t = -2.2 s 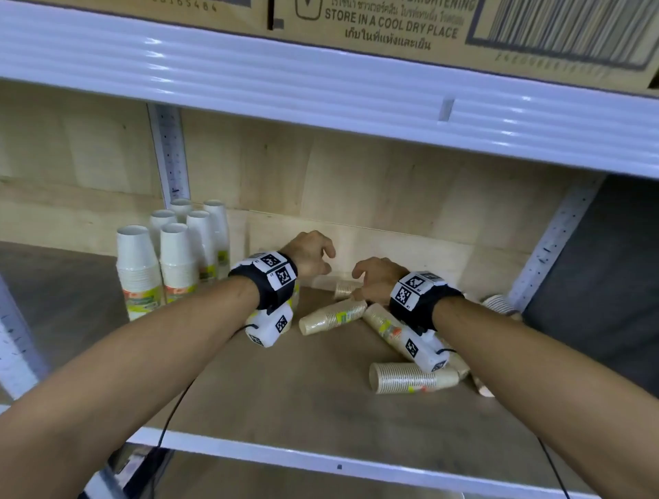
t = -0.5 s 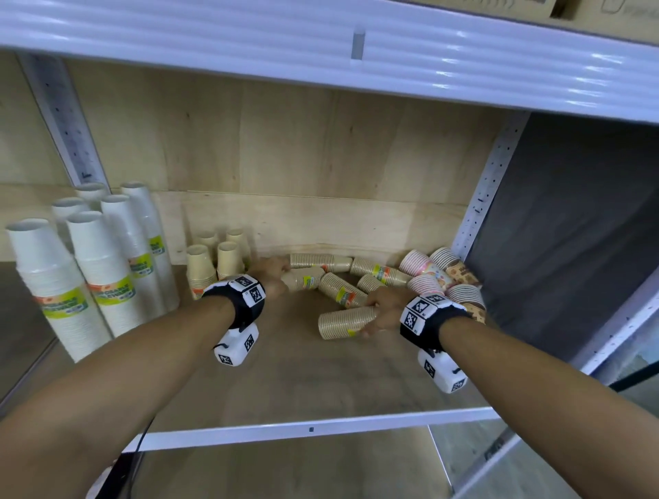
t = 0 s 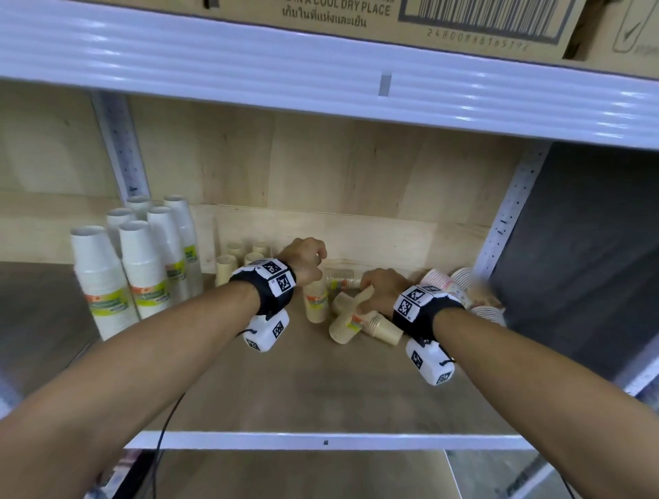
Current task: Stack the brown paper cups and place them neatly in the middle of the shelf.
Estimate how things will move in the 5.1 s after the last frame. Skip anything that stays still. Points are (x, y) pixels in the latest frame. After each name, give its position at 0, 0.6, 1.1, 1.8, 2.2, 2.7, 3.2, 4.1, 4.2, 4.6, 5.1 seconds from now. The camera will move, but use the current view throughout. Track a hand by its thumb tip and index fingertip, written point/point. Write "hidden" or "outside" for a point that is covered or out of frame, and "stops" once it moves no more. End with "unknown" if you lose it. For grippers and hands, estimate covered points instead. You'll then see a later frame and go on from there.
stack of brown paper cups: (315, 298) (318, 311) (316, 310) (264, 319) (227, 317) (219, 318) (218, 312) (227, 286) stops
stack of brown paper cups: (351, 316) (343, 315) (342, 313) (292, 316) (255, 314) (245, 315) (245, 308) (257, 277) stops
stack of brown paper cups: (375, 324) (375, 324) (375, 324) (375, 324) (375, 324) (375, 324) (375, 324) (375, 324) (375, 324) (389, 309) (384, 306)
stack of brown paper cups: (401, 311) (401, 311) (401, 311) (401, 311) (401, 311) (401, 311) (401, 311) (401, 311) (401, 311) (411, 288) (407, 284)
left hand: (318, 271)/(324, 258) (329, 275)/(332, 265) (326, 277)/(332, 268) (269, 281)/(279, 274) (231, 284)/(241, 275) (224, 288)/(236, 280) (228, 264)/(238, 260) (368, 295)/(373, 278) (378, 307)/(382, 289) (387, 332)/(394, 314) (380, 335)/(392, 321)
right hand: (358, 310)/(361, 290) (343, 282)/(343, 271) (340, 279)/(345, 272) (282, 281)/(294, 271) (244, 289)/(256, 273) (239, 287)/(251, 279) (245, 280)/(259, 268) (401, 300)/(408, 288) (402, 307)/(407, 296) (409, 327)/(412, 310) (407, 334)/(413, 309)

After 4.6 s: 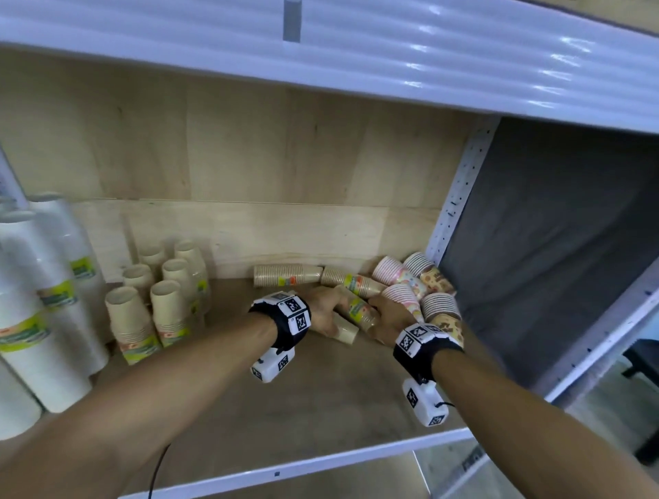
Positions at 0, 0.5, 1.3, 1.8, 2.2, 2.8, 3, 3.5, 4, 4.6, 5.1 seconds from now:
stack of brown paper cups: (338, 326) (331, 323) (297, 291) (283, 301) (285, 303) (285, 303) (284, 306) (255, 330) (158, 374) (115, 380) (113, 374)
stack of brown paper cups: (359, 311) (355, 304) (340, 303) (306, 315) (309, 315) (310, 311) (309, 311) (301, 332) (215, 372) (164, 368) (161, 361)
left hand: (340, 334)/(347, 313) (333, 337)/(346, 319) (310, 292)/(312, 266) (285, 293)/(283, 269) (300, 270)/(289, 256) (296, 272)/(292, 262) (297, 271)/(292, 261) (262, 293)/(270, 283) (152, 335)/(167, 321) (105, 344)/(126, 323) (98, 322)/(124, 303)
right hand: (364, 325)/(366, 304) (362, 332)/(367, 303) (350, 285)/(348, 263) (311, 283)/(307, 264) (306, 272)/(320, 259) (311, 268)/(317, 262) (312, 272)/(312, 263) (294, 287)/(293, 279) (206, 328)/(209, 312) (148, 338)/(156, 318) (138, 331)/(154, 312)

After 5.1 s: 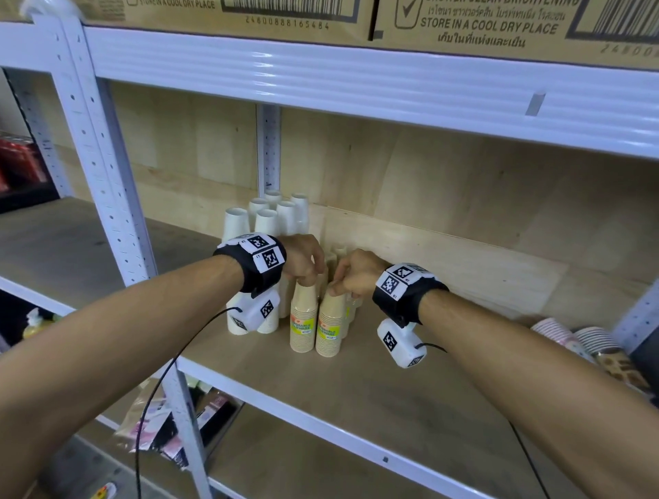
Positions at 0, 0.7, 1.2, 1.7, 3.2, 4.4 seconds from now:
stack of brown paper cups: (303, 317) (307, 298) stops
stack of brown paper cups: (331, 322) (330, 305) stops
stack of brown paper cups: hidden (439, 301) (439, 301) (440, 302) (435, 298) (429, 327)
stack of brown paper cups: hidden (491, 320) (491, 320) (492, 321) (478, 307) (457, 336)
left hand: (307, 279)/(321, 273) (421, 260)/(424, 253) (450, 297)/(457, 282) (444, 307)/(445, 293) (440, 310)/(435, 284) (452, 297)/(449, 286)
right hand: (327, 293)/(337, 285) (458, 283)/(470, 283) (496, 316)/(505, 300) (494, 328)/(500, 317) (490, 307)/(490, 295) (461, 309)/(464, 296)

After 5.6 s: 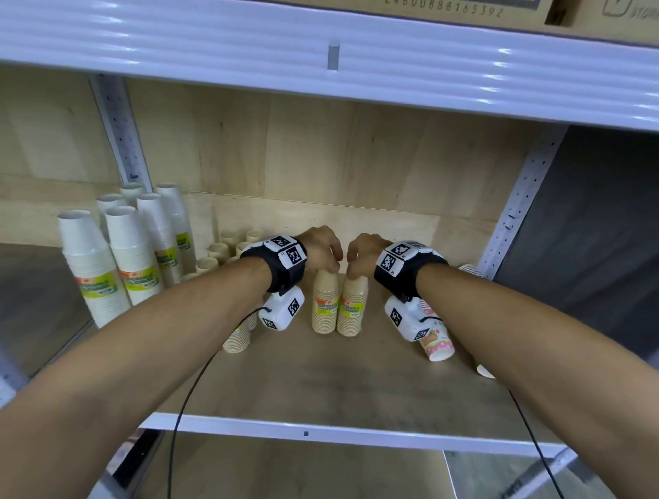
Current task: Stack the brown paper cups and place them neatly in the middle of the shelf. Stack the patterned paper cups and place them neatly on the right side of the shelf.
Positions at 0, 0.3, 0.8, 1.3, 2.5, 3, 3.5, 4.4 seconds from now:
stack of brown paper cups: (325, 301) (294, 316) (204, 353) (173, 350) (189, 360) stops
stack of brown paper cups: (352, 305) (329, 317) (249, 346) (221, 341) (220, 348) stops
stack of giraffe-patterned cups: (484, 369) (484, 369) hidden hidden hidden hidden (486, 337) (486, 331)
left hand: (335, 269)/(341, 260) (302, 279)/(311, 274) (208, 305)/(220, 299) (180, 310)/(196, 301) (268, 257)/(276, 245) (385, 286)/(397, 261) (430, 333)/(450, 310) (428, 346)/(451, 331)
right hand: (352, 276)/(354, 266) (325, 285)/(325, 276) (242, 314)/(243, 304) (210, 318)/(216, 300) (279, 270)/(286, 259) (426, 288)/(434, 275) (474, 343)/(501, 313) (481, 351)/(499, 321)

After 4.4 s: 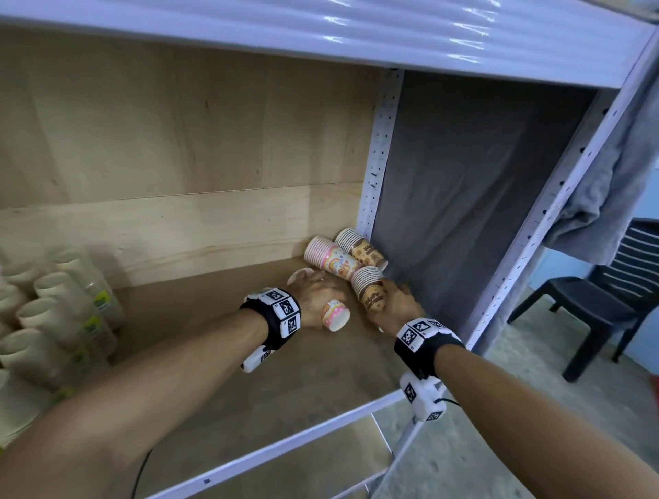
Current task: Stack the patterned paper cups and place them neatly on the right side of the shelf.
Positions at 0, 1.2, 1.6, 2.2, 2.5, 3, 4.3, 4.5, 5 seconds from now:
stack of pink patterned cups: (323, 305) (166, 332) (140, 343) (138, 342) (136, 306) stops
stack of giraffe-patterned cups: (372, 292) (223, 315) (186, 330) (186, 325) (218, 323) stops
stack of pink patterned cups: (332, 258) (332, 258) (332, 258) (332, 258) (332, 258) (332, 258) (343, 259) (340, 243) (301, 261)
stack of giraffe-patterned cups: (361, 250) (361, 250) (361, 250) (361, 250) (361, 250) (349, 238) (360, 243) (359, 240) (342, 257)
left hand: (323, 325)/(342, 302) (173, 307)/(179, 282) (147, 319)/(152, 289) (139, 313)/(149, 280) (172, 271)/(181, 246) (299, 257)/(306, 233) (333, 275)/(347, 250) (342, 260)/(339, 236) (310, 256)/(303, 232)
right hand: (371, 312)/(381, 278) (211, 283)/(225, 273) (188, 305)/(187, 290) (183, 314)/(193, 292) (240, 291)/(242, 253) (341, 251)/(345, 241) (365, 264)/(372, 254) (364, 252)/(369, 239) (330, 242)/(335, 236)

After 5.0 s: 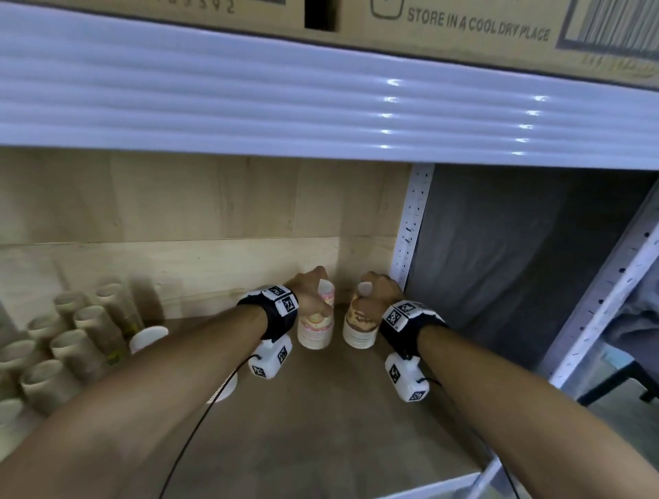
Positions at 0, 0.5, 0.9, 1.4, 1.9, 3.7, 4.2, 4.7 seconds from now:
stack of pink patterned cups: (149, 340) (149, 340) (149, 340) (149, 340) (149, 340) (153, 382) (154, 381) (212, 360)
stack of giraffe-patterned cups: (221, 387) (221, 387) (221, 387) (221, 387) (221, 387) (201, 372) (204, 371) (257, 351)
stack of pink patterned cups: (316, 318) (308, 333) (308, 334) (307, 322) (304, 296) (301, 291) stops
stack of giraffe-patterned cups: (361, 318) (345, 333) (345, 333) (343, 318) (336, 290) (331, 289) stops
left hand: (330, 312)/(326, 285) (318, 330)/(314, 298) (319, 316)/(324, 292) (317, 303)/(321, 280) (311, 281)/(309, 276) (162, 352)/(167, 329) (165, 349)/(169, 330) (218, 329)/(229, 304)
right hand: (352, 299)/(359, 292) (339, 313)/(344, 305) (340, 305)/(339, 286) (341, 296)/(336, 290) (329, 276)/(333, 280) (196, 347)/(187, 322) (204, 343)/(198, 329) (251, 320)/(251, 305)

